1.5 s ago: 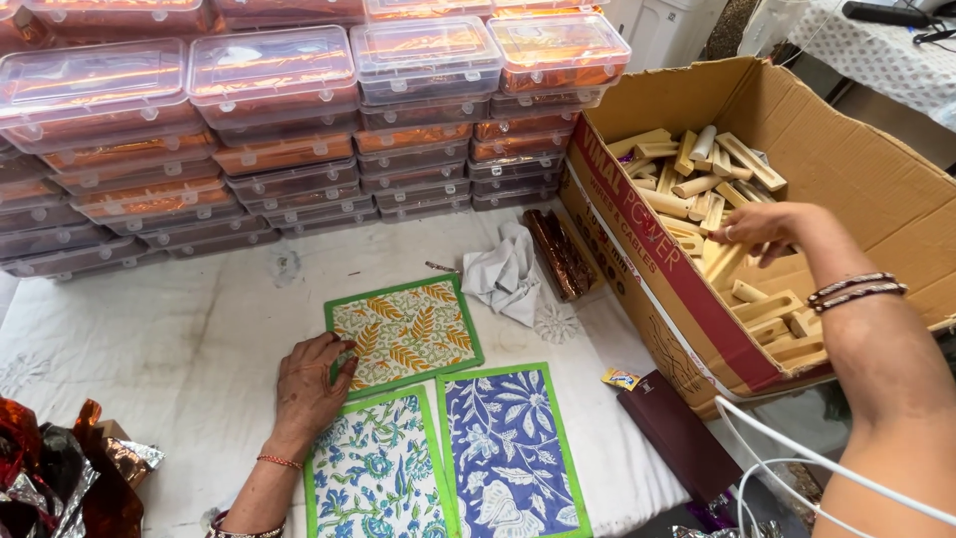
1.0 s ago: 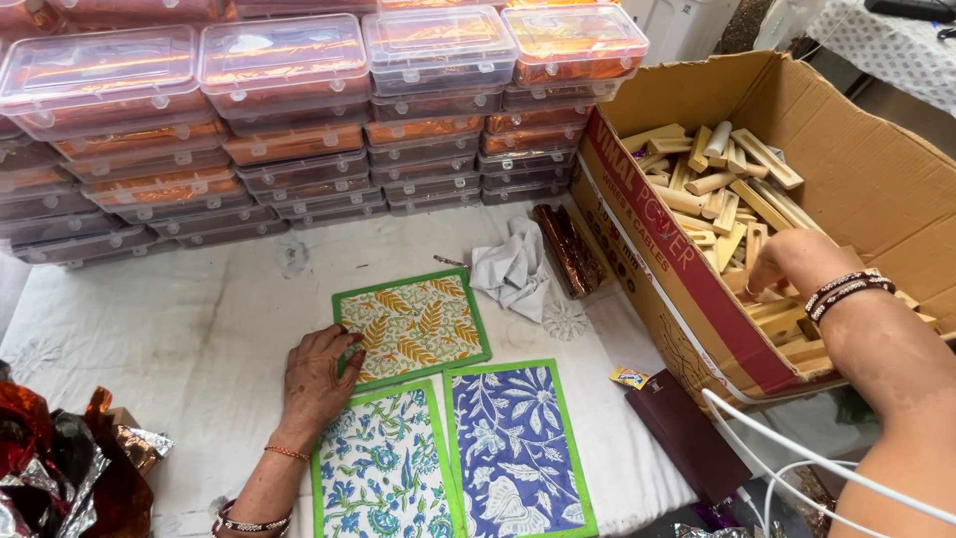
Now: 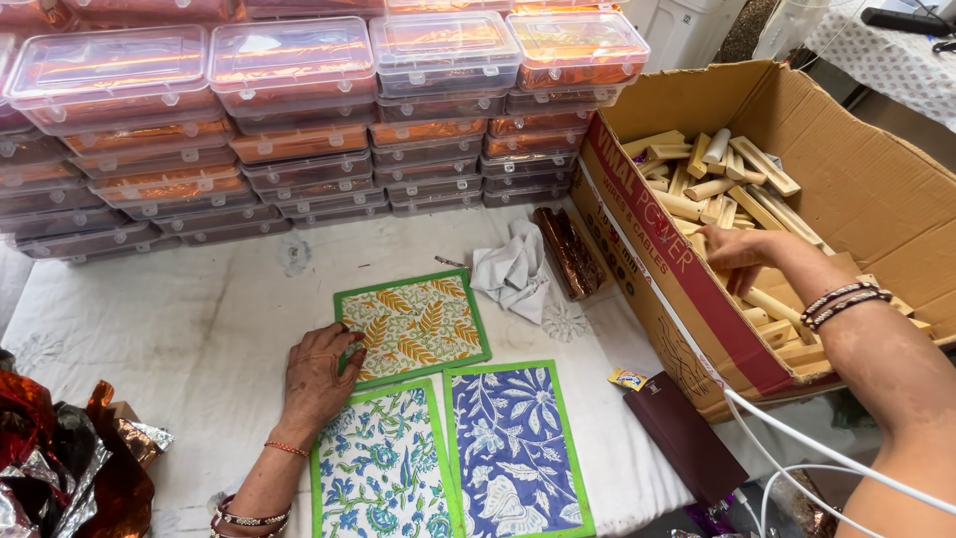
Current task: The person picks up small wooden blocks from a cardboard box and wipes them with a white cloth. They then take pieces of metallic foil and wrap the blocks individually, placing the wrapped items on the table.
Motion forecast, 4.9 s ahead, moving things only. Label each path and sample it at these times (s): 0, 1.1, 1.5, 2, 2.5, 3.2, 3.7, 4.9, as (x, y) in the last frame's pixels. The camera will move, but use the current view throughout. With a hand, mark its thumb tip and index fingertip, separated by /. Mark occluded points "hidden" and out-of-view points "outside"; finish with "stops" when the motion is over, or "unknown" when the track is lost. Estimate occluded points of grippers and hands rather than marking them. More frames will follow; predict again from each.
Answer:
long grooved wooden block: hidden (732, 208) (780, 169) (514, 290) (389, 338) (393, 339) (389, 338) (413, 348)
long grooved wooden block: hidden (780, 160) (806, 123) (511, 280) (386, 314) (381, 304) stops
white wiping cloth: (511, 271) (511, 271) (511, 271) (511, 271) (511, 271) (511, 257) (421, 294) (477, 274)
left hand: (362, 356)/(358, 336) (360, 356)/(357, 335) (359, 350)/(357, 334) (350, 348)/(347, 331) (377, 365)/(360, 327) (383, 361)/(366, 337) (386, 359)/(360, 333) (393, 374)/(376, 348)
right hand: (689, 274)/(702, 233) (766, 181)/(769, 156) (804, 132)/(818, 111) (553, 247)/(561, 209) (411, 297)/(418, 265) (499, 274)/(504, 264) (434, 282)/(436, 280) (489, 277)/(489, 262)

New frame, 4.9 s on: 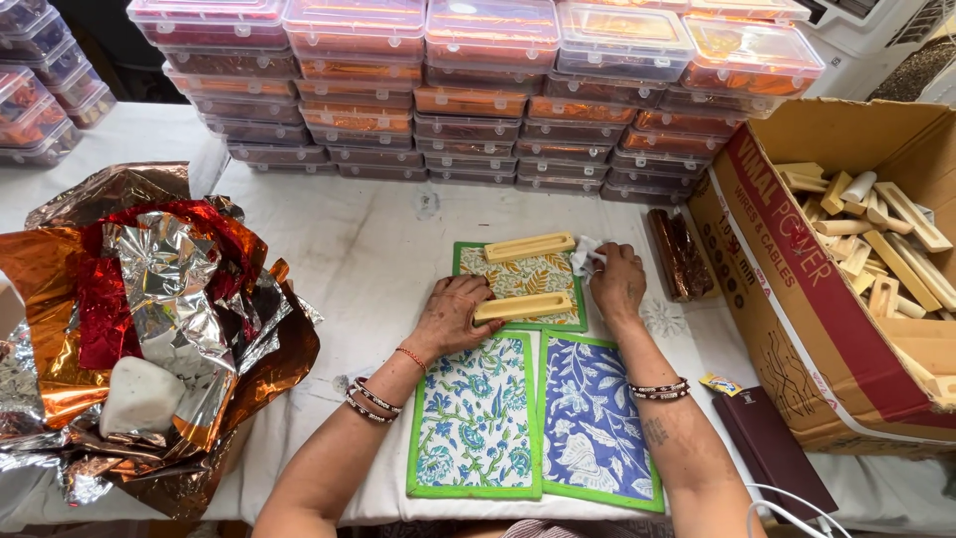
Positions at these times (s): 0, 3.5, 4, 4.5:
white wiping cloth: (589, 257) (534, 265) stops
right hand: (597, 263)/(601, 249) (554, 288)/(542, 256) stops

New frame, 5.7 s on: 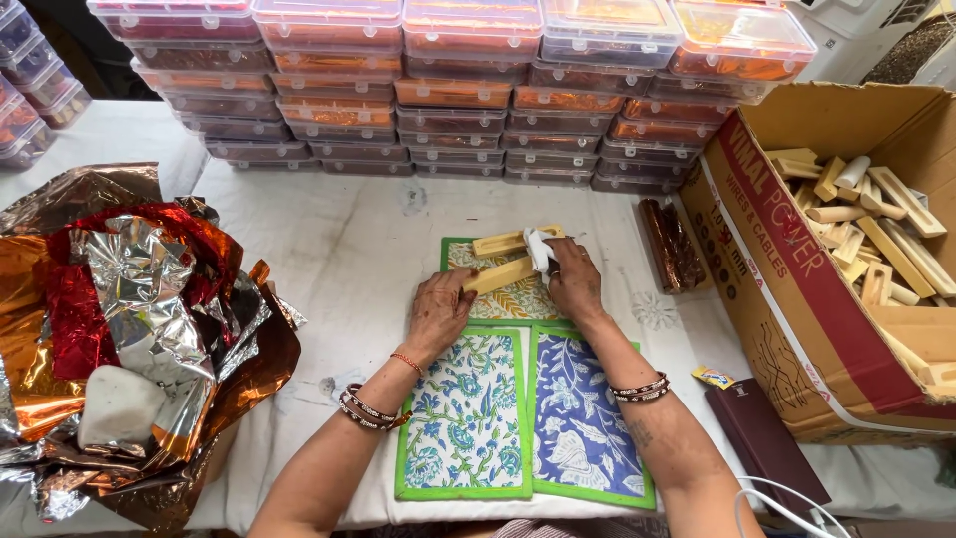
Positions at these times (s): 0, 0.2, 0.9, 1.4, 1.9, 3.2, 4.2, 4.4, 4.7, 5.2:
long grooved wooden block: (500, 275) (499, 278) (502, 282) (494, 292) (524, 289) (425, 240) (417, 249) stops
long grooved wooden block: (514, 241) (514, 241) (514, 241) (514, 241) (514, 241) (516, 244) (516, 286) (502, 296) (506, 288) (507, 283)
white wiping cloth: (539, 251) (536, 245) (546, 244) (512, 272) (471, 295) (560, 246) (481, 289) (517, 266) (532, 247) (549, 249)
left hand: (474, 292)/(473, 271) (482, 298)/(481, 275) (488, 310)/(475, 285) (484, 307)/(480, 283) (469, 291)/(468, 286) (412, 267)/(402, 250) (501, 311)/(473, 277) (499, 314)/(478, 294) (482, 292)/(475, 288) (483, 293)/(475, 286)
right hand: (558, 274)/(545, 244) (548, 266)/(537, 240) (556, 269)/(547, 242) (523, 283)/(515, 266) (497, 298)/(484, 273) (574, 273)/(571, 246) (498, 303)/(485, 279) (526, 284)/(520, 264) (546, 260)/(546, 238) (555, 267)/(553, 244)

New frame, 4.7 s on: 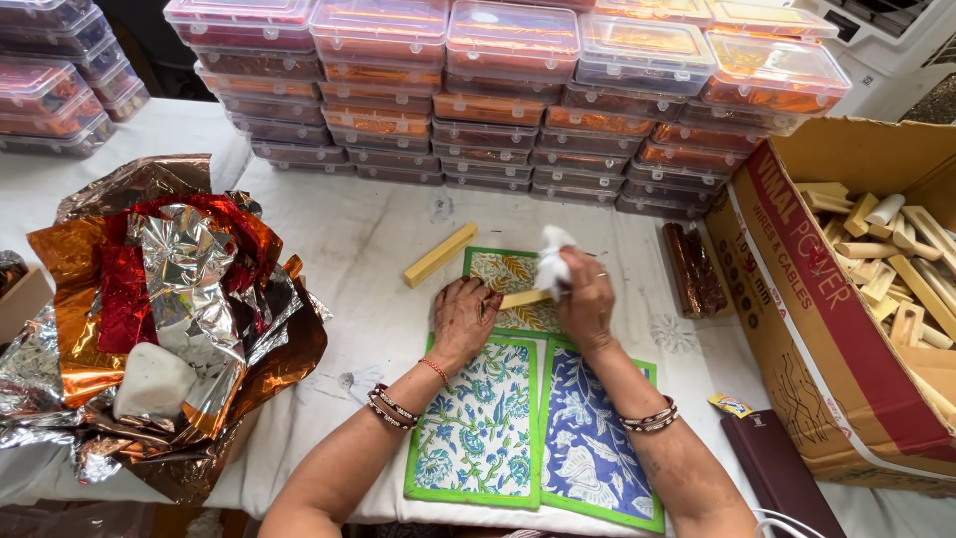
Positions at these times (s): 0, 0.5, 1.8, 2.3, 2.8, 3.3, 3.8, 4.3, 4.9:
long grooved wooden block: (439, 254) (439, 254) (439, 254) (439, 254) (439, 254) (439, 254) (449, 256) (523, 278) (505, 252)
long grooved wooden block: (524, 297) (526, 293) (511, 295) (501, 298) (522, 285) (515, 286) (522, 275) (504, 270) (543, 245)
white wiping cloth: (553, 260) (570, 264) (524, 282) (519, 280) (573, 263) (606, 282) stops
left hand: (500, 301)/(493, 297) (501, 302)/(493, 295) (492, 303)/(492, 291) (501, 311)/(495, 299) (500, 304)/(492, 293) (491, 298)/(489, 276) (443, 280)/(437, 262) (501, 300)/(497, 282) (484, 280)/(484, 260)
right hand: (565, 274)/(566, 252) (573, 282)/(573, 259) (537, 304)/(527, 277) (536, 286)/(535, 267) (581, 285)/(581, 254) (531, 300)/(529, 276) (538, 294)/(551, 269) (528, 296)/(534, 271) (555, 269)/(545, 256)

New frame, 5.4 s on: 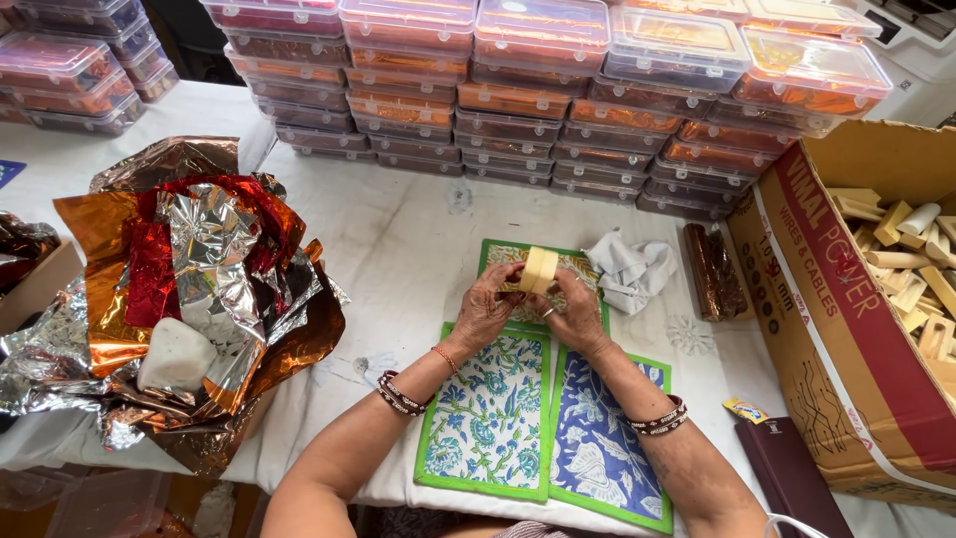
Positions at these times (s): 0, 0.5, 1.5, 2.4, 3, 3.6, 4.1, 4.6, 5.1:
long grooved wooden block: (532, 271) (528, 285) (527, 292) (526, 288) (518, 295) stops
long grooved wooden block: (547, 271) (528, 276) (528, 284) (526, 281) (517, 285) stops
orange and silver foil sheet: (215, 254) (215, 254) (215, 254) (215, 254) (215, 254) (166, 246) (219, 248) (239, 264) (233, 258)
left hand: (521, 295)/(523, 262) (531, 299)/(507, 250) (508, 305)/(519, 268) (511, 299)/(515, 270) (425, 243)/(419, 226) (189, 260)/(180, 270) (228, 255)/(168, 221) (219, 251)/(182, 225) (226, 251)/(184, 220)

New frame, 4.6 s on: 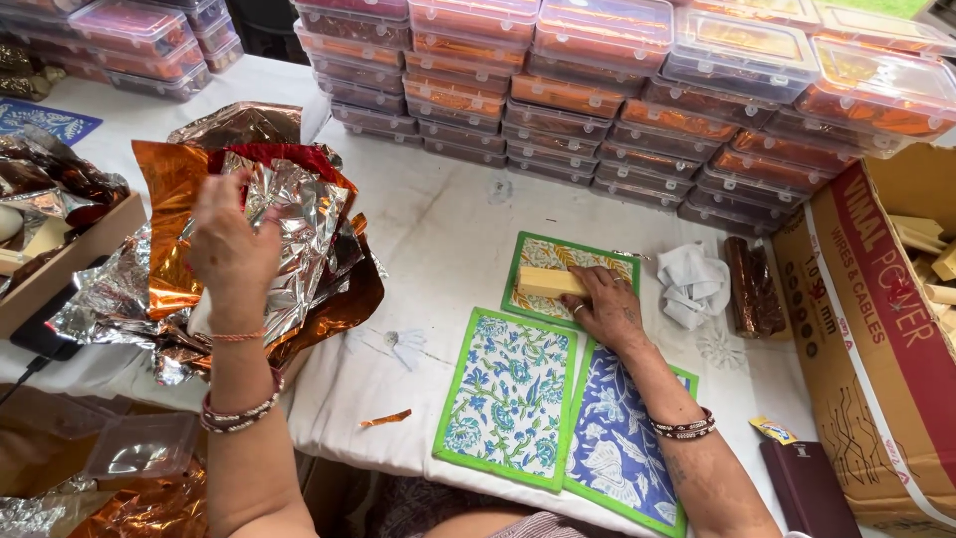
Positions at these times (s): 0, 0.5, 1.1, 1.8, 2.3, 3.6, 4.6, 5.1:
long grooved wooden block: (551, 287) (550, 285) (551, 285) (552, 285) hidden (565, 275) (643, 253) (655, 266)
long grooved wooden block: (551, 276) (550, 275) (551, 275) (552, 276) hidden (569, 264) (653, 248) (666, 260)
orange and silver foil sheet: (291, 227) (285, 222) (278, 227) (252, 218) (526, 259) (477, 233) (588, 308) (578, 316)
left hand: (274, 213)/(244, 185) (279, 215)/(245, 182) (224, 193)/(217, 192) (268, 176)/(230, 176) (582, 324)/(590, 316) (434, 191)/(435, 197) (567, 310)/(557, 279) (553, 305)/(545, 268)
right hand: (566, 301)/(574, 267) (565, 299)/(573, 266) (564, 299)/(573, 267) (565, 300)/(574, 267) (582, 303)/(586, 270) (579, 293)/(588, 261) (647, 275)/(674, 252) (595, 288)/(602, 261)

